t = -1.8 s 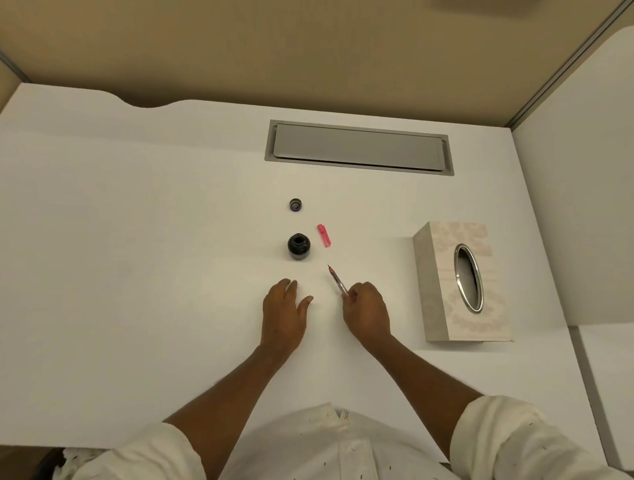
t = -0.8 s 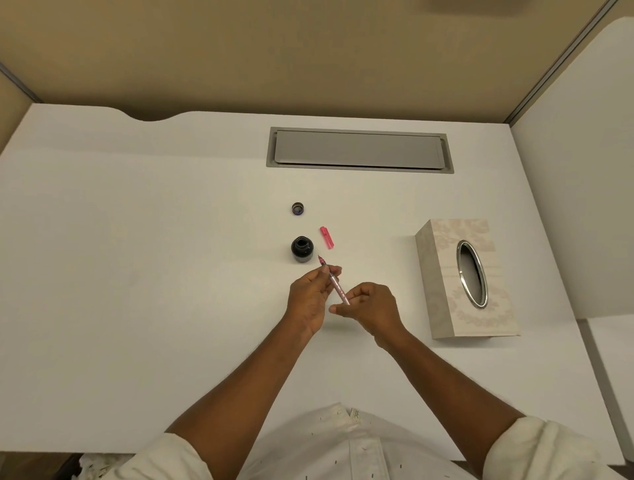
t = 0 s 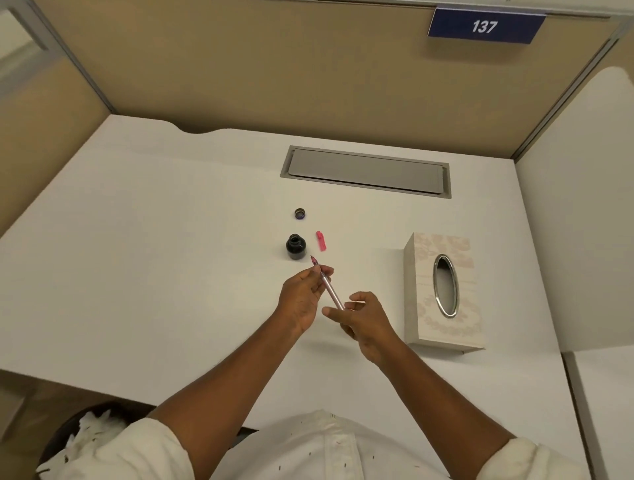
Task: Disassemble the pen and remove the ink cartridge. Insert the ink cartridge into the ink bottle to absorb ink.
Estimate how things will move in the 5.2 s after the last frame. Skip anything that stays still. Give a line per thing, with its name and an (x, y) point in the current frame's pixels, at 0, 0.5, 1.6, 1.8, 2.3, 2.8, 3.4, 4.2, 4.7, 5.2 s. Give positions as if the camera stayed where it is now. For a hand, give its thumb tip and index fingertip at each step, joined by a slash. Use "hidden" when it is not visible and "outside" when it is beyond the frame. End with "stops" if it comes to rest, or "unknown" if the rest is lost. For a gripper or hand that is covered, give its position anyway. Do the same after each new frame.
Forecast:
fountain pen with red-ended ink cartridge: (321, 273) (323, 278) (313, 260) (308, 248) (310, 254) (307, 256) (312, 247) (315, 236) (310, 227) (304, 232)
metallic pink pen barrel: (335, 297) (340, 300) (334, 297) (353, 305) (348, 286) (349, 287) hidden hidden hidden hidden
left hand: (316, 269)/(328, 270) (319, 273)/(331, 272) (303, 245)/(311, 242) (298, 234)/(305, 230) (296, 238)/(305, 238) (294, 241)/(303, 239) (301, 237)/(308, 234) (300, 232)/(311, 233) (268, 229)/(269, 225) (295, 246)/(295, 234)
right hand: (324, 308)/(341, 298) (337, 305)/(345, 302) (330, 298)/(332, 298) (344, 303)/(346, 302) (346, 285)/(346, 280) (344, 289)/(350, 280) (327, 250)/(335, 240) (307, 234)/(324, 227) (301, 227)/(318, 211) (296, 234)/(312, 214)

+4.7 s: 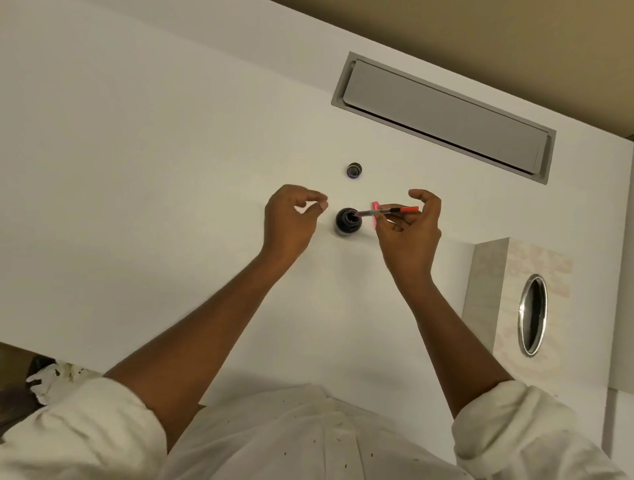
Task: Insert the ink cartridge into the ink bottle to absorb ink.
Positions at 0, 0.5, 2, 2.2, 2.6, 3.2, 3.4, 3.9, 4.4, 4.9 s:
fountain pen with red-ended ink cartridge: (385, 211) (372, 212) (363, 212) stops
left hand: (326, 204)/(330, 198) (354, 228)/(355, 210) (355, 217)/(355, 211) stops
right hand: (376, 213)/(406, 194) (363, 217)/(392, 192) (370, 213)/(398, 191) (389, 204)/(406, 183) (378, 206)/(374, 196) (380, 207)/(377, 205) (379, 206)/(375, 207) (374, 208)/(375, 197) (375, 204)/(375, 209) (379, 207)/(376, 206)

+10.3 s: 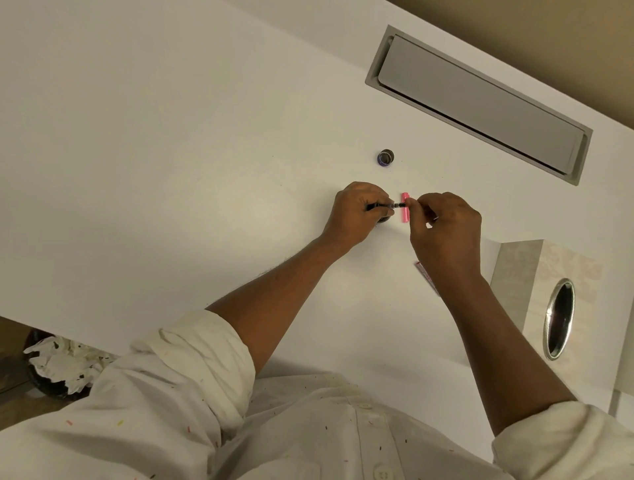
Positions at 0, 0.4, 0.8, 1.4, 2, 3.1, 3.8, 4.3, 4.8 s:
right hand: (413, 199)/(414, 211) (424, 200)/(417, 197) (424, 200)/(419, 201) (422, 199)/(418, 207) (419, 201)/(414, 201) (408, 198)/(416, 203) (419, 198)/(417, 204) (402, 207)/(416, 191) (407, 201)/(411, 197)

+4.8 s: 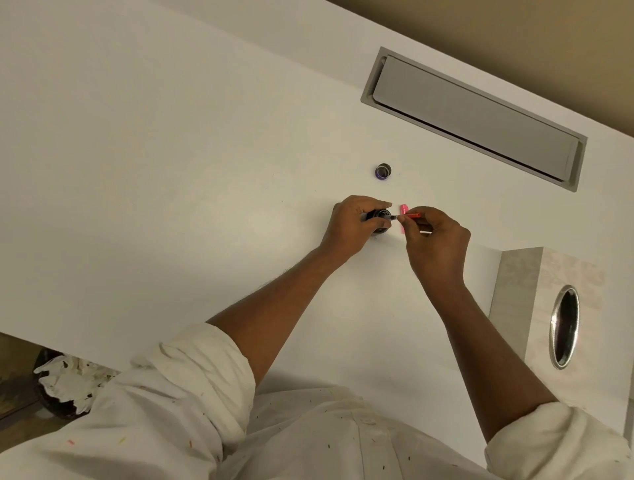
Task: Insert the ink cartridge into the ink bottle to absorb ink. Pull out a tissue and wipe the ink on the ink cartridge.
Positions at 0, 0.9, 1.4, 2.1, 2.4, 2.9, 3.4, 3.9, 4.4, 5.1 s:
fountain pen with red-ended ink cartridge: (398, 217) (411, 216) (421, 220) (426, 226) (427, 225) (430, 224) (426, 221) (425, 224) (425, 223) (427, 230)
left hand: (386, 219)/(384, 204) (338, 222)/(334, 219) (326, 239)/(328, 237) (332, 262)/(345, 261) (354, 272)/(364, 268) (407, 252)/(406, 247) (418, 228)/(414, 225) (420, 224)/(420, 221) stops
right hand: (404, 213)/(408, 209) (424, 212)/(423, 217) (436, 217)/(435, 221) (445, 226)/(444, 232) (446, 227)/(447, 233) (446, 229)/(443, 234) (441, 233)/(438, 234) (438, 237)/(435, 239) (433, 236)/(430, 241) (507, 268)/(499, 279)

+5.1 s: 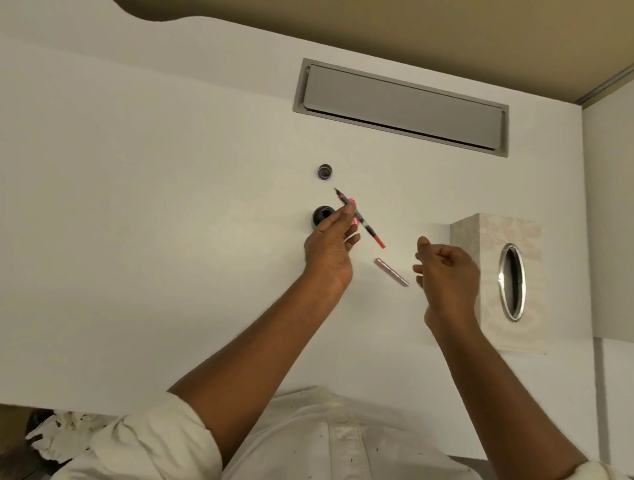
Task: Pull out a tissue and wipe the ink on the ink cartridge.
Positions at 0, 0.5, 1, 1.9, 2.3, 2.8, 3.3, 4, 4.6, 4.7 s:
fountain pen with red-ended ink cartridge: (360, 218) (361, 221) (360, 227) (367, 234) (368, 238) (372, 246) (383, 249) (394, 248) stops
white tissue: hidden hidden hidden hidden hidden hidden hidden (505, 278) (514, 278) (520, 279)
left hand: (354, 211)/(352, 208) (352, 213)/(351, 214) (355, 216)/(352, 216) (364, 223)/(359, 222) (363, 225)/(359, 225) (369, 234)/(365, 234) (378, 237)/(373, 237) (390, 235)/(385, 235) stops
right hand: (435, 238)/(433, 250) (526, 291)/(516, 286) (521, 284)/(513, 281) (519, 285)/(514, 284) (516, 276)/(516, 270) (513, 277)/(504, 277) (509, 272)/(500, 273) (521, 272)/(511, 273) (528, 266)/(526, 270) (528, 265)/(528, 267)

